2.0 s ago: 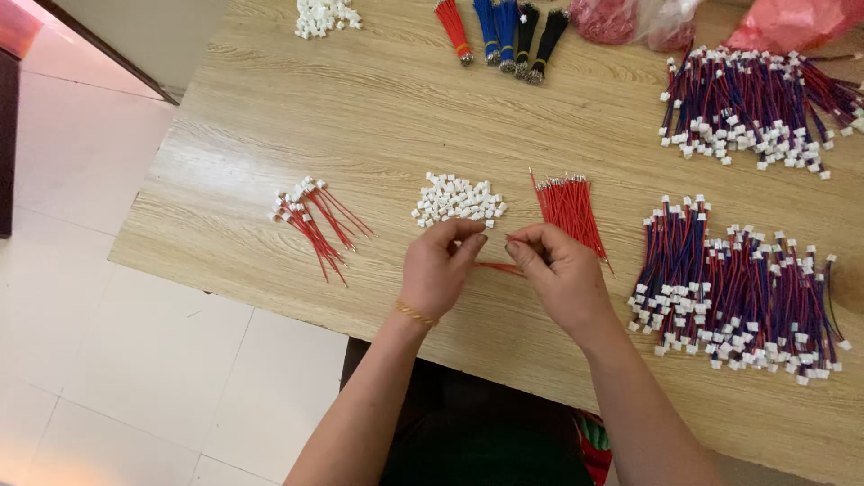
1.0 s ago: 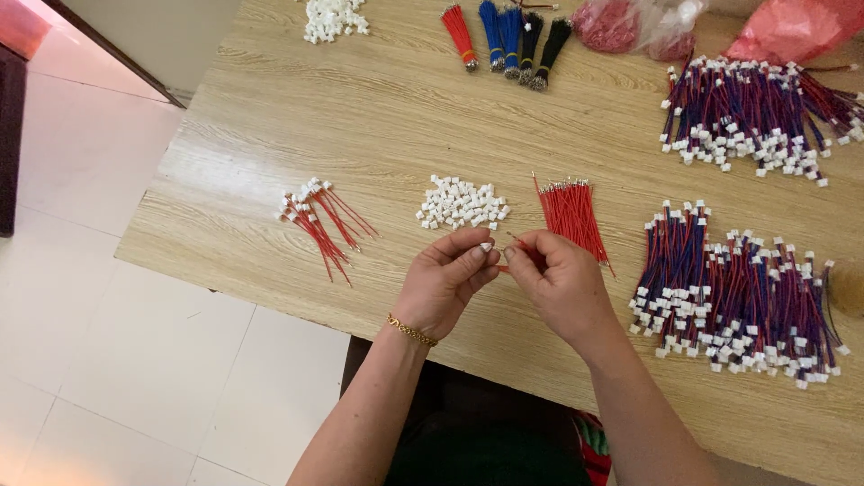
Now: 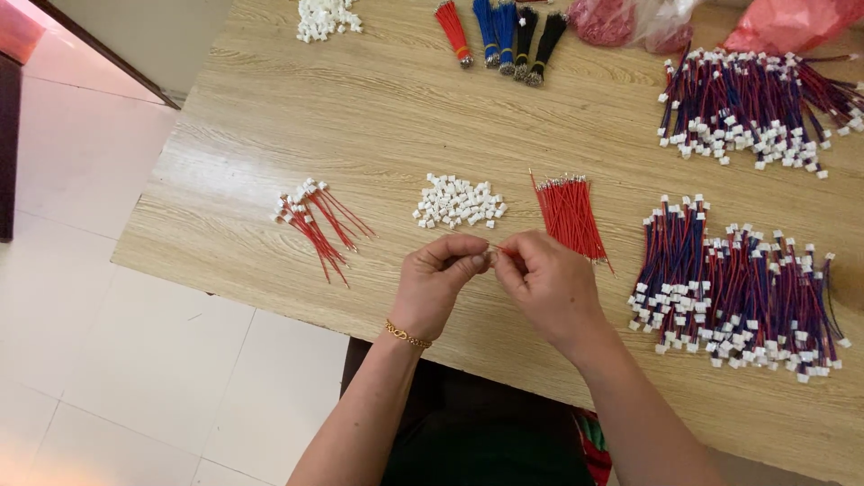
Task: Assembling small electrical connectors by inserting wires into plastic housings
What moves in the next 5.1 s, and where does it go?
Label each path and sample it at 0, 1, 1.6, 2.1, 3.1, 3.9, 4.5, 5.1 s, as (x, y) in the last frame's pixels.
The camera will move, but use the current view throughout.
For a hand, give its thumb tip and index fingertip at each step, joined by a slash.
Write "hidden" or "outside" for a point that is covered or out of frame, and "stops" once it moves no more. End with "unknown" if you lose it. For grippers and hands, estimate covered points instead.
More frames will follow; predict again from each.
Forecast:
small bunch of red wires: (505, 250) (528, 241) (511, 247) (510, 250) (495, 256) (506, 247) (495, 251) (493, 253)
white connector housing: hidden hidden (491, 244) (486, 248) (479, 260) (464, 245) hidden hidden
left hand: (485, 258)/(484, 243) (490, 226)/(491, 224) (489, 247)/(491, 236) (480, 246)/(484, 235) (475, 258)/(477, 247) (438, 228)/(437, 224) (468, 245)/(477, 237) (466, 244)/(475, 238)
right hand: (498, 254)/(501, 259) (525, 242)/(523, 242) (506, 253)/(500, 252) (505, 257)/(506, 253) (487, 262)/(488, 261) (500, 250)/(500, 249) (497, 255)/(496, 252) (495, 255)/(496, 260)

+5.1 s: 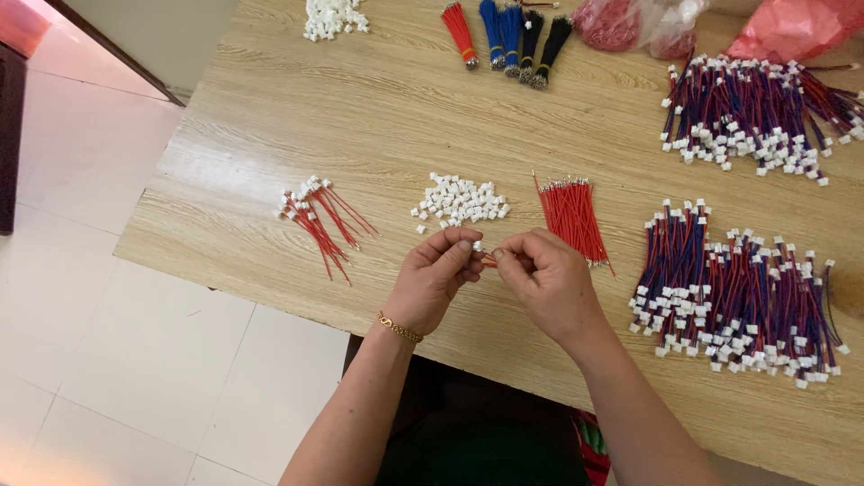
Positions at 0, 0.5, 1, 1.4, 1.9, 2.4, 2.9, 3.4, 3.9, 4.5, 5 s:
small bunch of red wires: hidden hidden hidden hidden (577, 183) (614, 151) (547, 198) (490, 238) (489, 244) (492, 239) (500, 244)
white connector housing: (421, 229) (421, 229) (421, 229) (421, 229) (421, 229) (421, 229) (421, 229) hidden hidden (472, 246) (469, 247)
left hand: (470, 243)/(479, 237) (475, 248)/(483, 240) (475, 249)/(480, 242) (454, 253)/(456, 242) (447, 256)/(450, 246) (448, 248)/(451, 238) (518, 238)/(521, 199) (426, 238)/(426, 228) (448, 245)/(445, 234) (465, 248)/(468, 245) (462, 249)/(469, 236)
right hand: (499, 254)/(499, 259) (502, 254)/(501, 259) (500, 254)/(503, 260) (546, 223)/(590, 208) (570, 186)/(580, 188) (617, 163)/(610, 164) (508, 278)/(505, 274) (484, 251)/(485, 247) stops

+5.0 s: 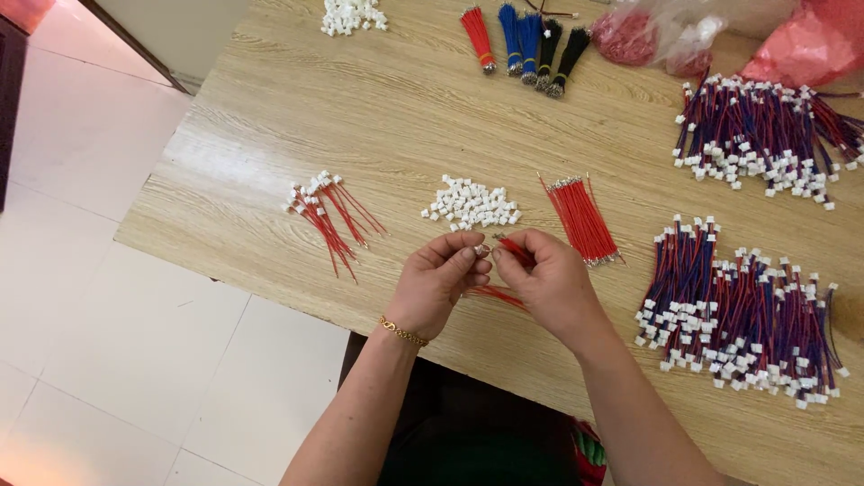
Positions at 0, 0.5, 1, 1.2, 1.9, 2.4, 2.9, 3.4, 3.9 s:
small bunch of red wires: (513, 248) (509, 252) (543, 221) (550, 215) (514, 240) (521, 241) (526, 243) (525, 245) (517, 246)
white connector housing: (481, 250) (484, 248) (459, 257) (459, 260) hidden hidden hidden hidden hidden
left hand: (474, 251)/(480, 239) (477, 252)/(479, 242) (461, 258)/(461, 249) (457, 241)/(453, 229) (484, 246)/(485, 235) (485, 245)/(490, 241) (479, 245)/(484, 231) (483, 248)/(488, 237) (484, 247)/(488, 238)
right hand: (493, 254)/(497, 252) (490, 253)/(497, 252) (532, 223)/(520, 228) (547, 218)/(537, 222) (505, 245)/(504, 241) (504, 249)/(502, 243) (510, 248)/(508, 248) (510, 249)/(509, 255) (499, 246)/(501, 252)

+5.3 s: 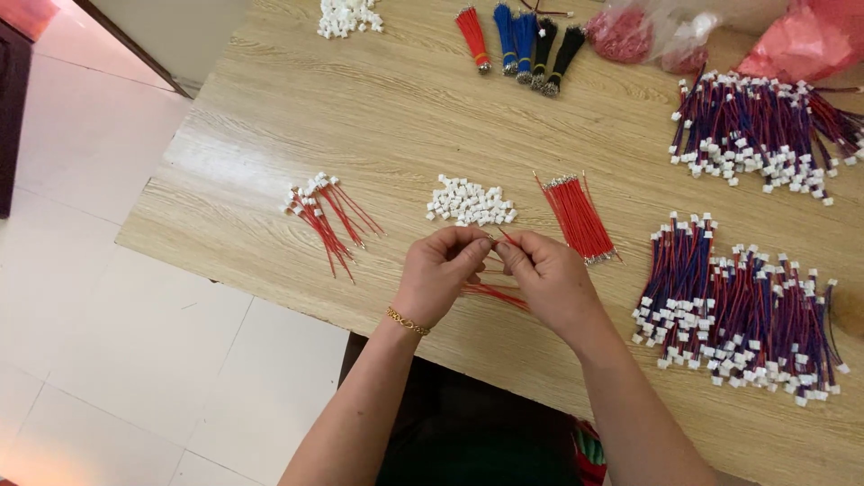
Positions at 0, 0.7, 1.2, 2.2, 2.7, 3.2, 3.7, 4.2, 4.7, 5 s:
small bunch of red wires: (510, 240) (520, 244) (520, 242) (562, 194) (528, 221) (520, 229) (511, 226) (510, 234) (514, 237) (520, 235)
white connector housing: (491, 243) (483, 240) (485, 241) (460, 248) (458, 248) hidden hidden hidden hidden hidden
left hand: (488, 245)/(485, 239) (478, 243)/(486, 228) (479, 241)/(486, 230) (457, 252)/(457, 244) (455, 230)/(455, 218) (468, 231)/(462, 220) (469, 225)/(460, 221) (472, 226)/(464, 223) (487, 240)/(487, 235) (473, 229)/(480, 222)
right hand: (502, 242)/(495, 251) (500, 247)/(501, 246) (500, 247)/(505, 248) (555, 208)/(545, 202) (526, 229)/(523, 224) (516, 236)/(515, 235) (506, 235)/(503, 230) (504, 246)/(501, 240) stops

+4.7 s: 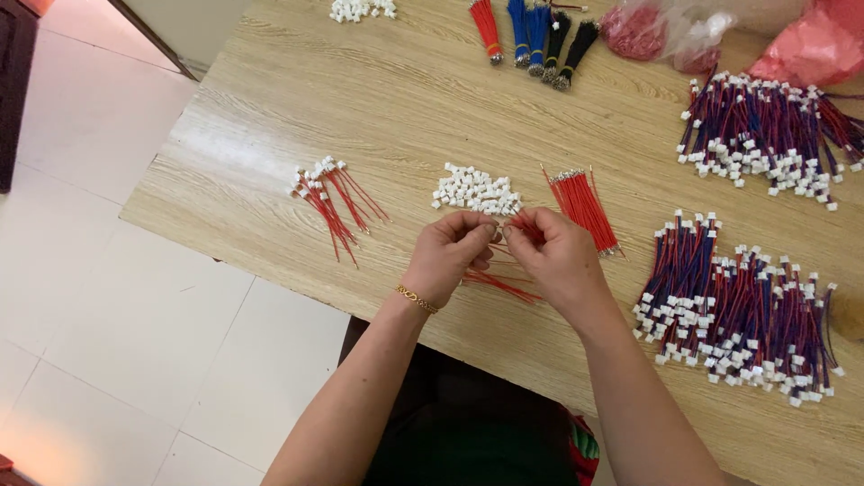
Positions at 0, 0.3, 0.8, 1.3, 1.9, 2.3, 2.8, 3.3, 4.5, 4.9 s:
small bunch of red wires: (521, 227) (527, 224) (515, 228) (538, 208) (528, 218) (525, 220) (532, 220) (535, 221) (534, 227) (531, 228)
white connector housing: (495, 232) (488, 222) (495, 220) (462, 239) hidden hidden hidden hidden hidden hidden
left hand: (493, 229)/(493, 225) (480, 218)/(487, 211) (490, 218)/(493, 213) (456, 229)/(456, 221) (477, 216)/(468, 212) (501, 222)/(499, 213) (500, 224)/(499, 215) (494, 216)/(504, 207) (494, 216)/(499, 207) (497, 223)/(502, 215)
right hand: (509, 230)/(509, 227) (509, 232)/(510, 228) (499, 227)/(506, 229) (534, 205)/(529, 210) (517, 227)/(516, 223) (511, 227)/(510, 228) (516, 224)/(516, 221) (509, 231)/(514, 226) (517, 231)/(519, 231) (514, 234)/(520, 237)

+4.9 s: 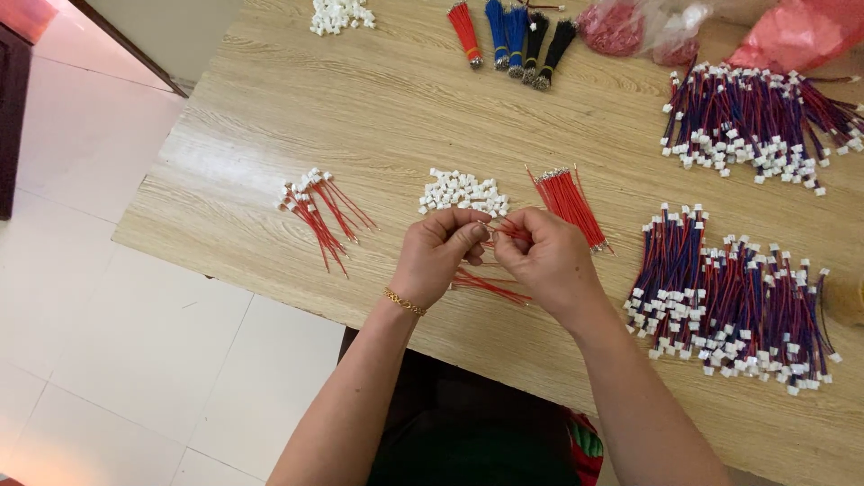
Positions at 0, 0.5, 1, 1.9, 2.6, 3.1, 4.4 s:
small bunch of red wires: (513, 231) (509, 228) (508, 232) (533, 224) (532, 232) (515, 227) (539, 211)
left hand: (481, 227)/(486, 219) (474, 224)/(479, 216) (476, 221)/(481, 214) (495, 218)/(502, 214) (487, 225)/(495, 212) (483, 225)/(488, 211) (473, 218)/(471, 209)
right hand: (496, 237)/(502, 240) (491, 233)/(495, 237) (492, 237)/(495, 234) (517, 233)/(520, 230) (513, 239)/(519, 236) (498, 236)/(503, 230) (524, 215)/(523, 212)

